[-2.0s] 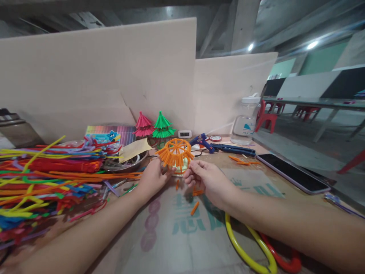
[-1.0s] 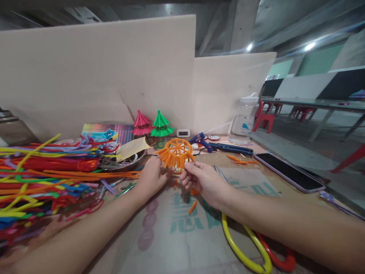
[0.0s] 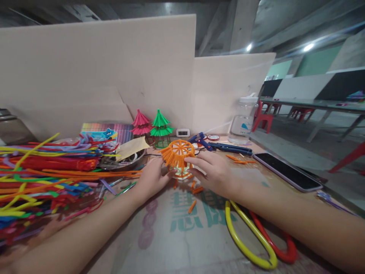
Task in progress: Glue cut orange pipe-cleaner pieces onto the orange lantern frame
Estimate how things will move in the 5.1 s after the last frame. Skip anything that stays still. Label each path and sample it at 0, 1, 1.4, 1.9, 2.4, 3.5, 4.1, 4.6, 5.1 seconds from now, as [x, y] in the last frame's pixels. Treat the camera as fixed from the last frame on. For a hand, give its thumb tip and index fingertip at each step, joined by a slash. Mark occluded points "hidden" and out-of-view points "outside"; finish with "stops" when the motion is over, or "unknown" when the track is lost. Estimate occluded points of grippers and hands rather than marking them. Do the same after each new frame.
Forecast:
blue hot glue gun: [199, 139] [199, 139] [199, 139] [199, 139] [198, 139] [220, 157] [216, 164] stops
left hand: [176, 170]/[171, 163] [176, 171]/[172, 163] [176, 171]/[173, 162] [173, 167]/[169, 164] [170, 167]/[167, 166] [171, 165]/[166, 159] [168, 165]/[167, 155] stops
right hand: [191, 169]/[186, 162] [188, 170]/[189, 162] [190, 169]/[189, 163] [201, 146]/[203, 150] [201, 146]/[203, 140] [208, 166]/[209, 165] [205, 171]/[210, 165] [205, 172]/[208, 164] [205, 171]/[207, 164]

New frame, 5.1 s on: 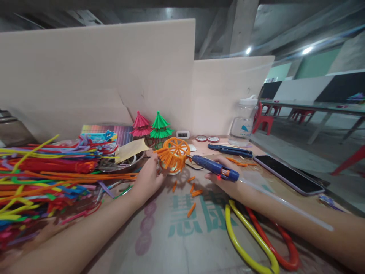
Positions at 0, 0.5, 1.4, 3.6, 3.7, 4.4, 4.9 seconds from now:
blue hot glue gun: [214, 167] [214, 167] [214, 167] [214, 167] [214, 167] [214, 167] [215, 142]
right hand: [205, 173]/[207, 166] [204, 174]/[207, 166] [205, 174]/[206, 168] [205, 174]/[206, 169] [205, 174]/[206, 169] [204, 174]/[207, 171] [207, 145]/[208, 153]

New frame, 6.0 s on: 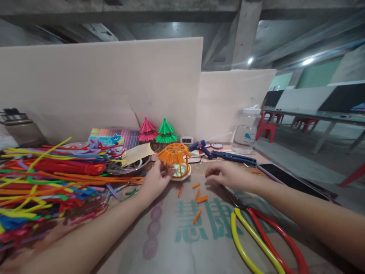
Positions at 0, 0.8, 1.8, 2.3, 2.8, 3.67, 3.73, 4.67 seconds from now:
orange pipe-cleaner lantern frame: [176, 160] [180, 162] stops
short orange pipe-cleaner piece: [196, 185] [198, 164] [197, 163] [195, 163] hidden hidden hidden hidden
left hand: [175, 169]/[169, 163] [177, 173]/[173, 164] [179, 175]/[173, 167] [178, 174]/[174, 164] [180, 176]/[176, 166] unknown
right hand: [208, 176]/[207, 179] [203, 170]/[200, 168] [199, 168]/[203, 174] [200, 162]/[204, 167] [196, 170]/[201, 176] [201, 162]/[200, 170] [201, 162]/[199, 168] [198, 169]/[203, 173]

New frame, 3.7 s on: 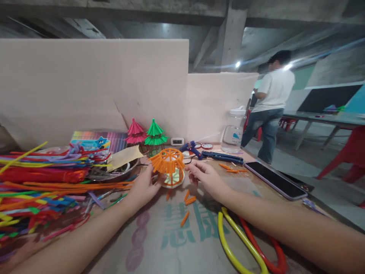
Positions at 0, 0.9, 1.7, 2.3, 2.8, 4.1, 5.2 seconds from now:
blue hot glue gun: [190, 148] [190, 148] [190, 148] [190, 148] [190, 148] [191, 148] [206, 171]
right hand: [188, 165]/[187, 171] [186, 172]/[191, 176] [192, 162]/[190, 173] [189, 165]/[190, 172] [203, 149]/[203, 156] [189, 157]/[192, 153] [199, 177]/[200, 176]

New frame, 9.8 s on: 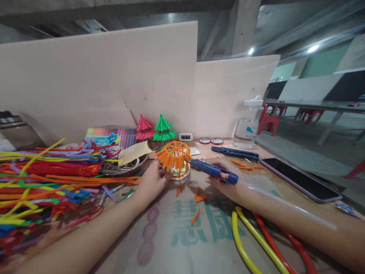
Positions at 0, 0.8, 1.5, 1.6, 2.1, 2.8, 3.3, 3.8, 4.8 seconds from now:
blue hot glue gun: [213, 170] [214, 170] [213, 170] [218, 167] [203, 140] [202, 146] stops
short orange pipe-cleaner piece: [195, 217] [195, 217] [195, 217] [195, 217] [195, 217] [195, 217] [194, 220] [190, 169] [193, 163]
right hand: [205, 178]/[206, 168] [206, 178]/[207, 169] [205, 178]/[209, 172] [208, 174]/[211, 167] [201, 147]/[206, 150] [211, 151]/[213, 150] [198, 216]/[196, 220] [193, 165]/[197, 165] [193, 171]/[197, 175]

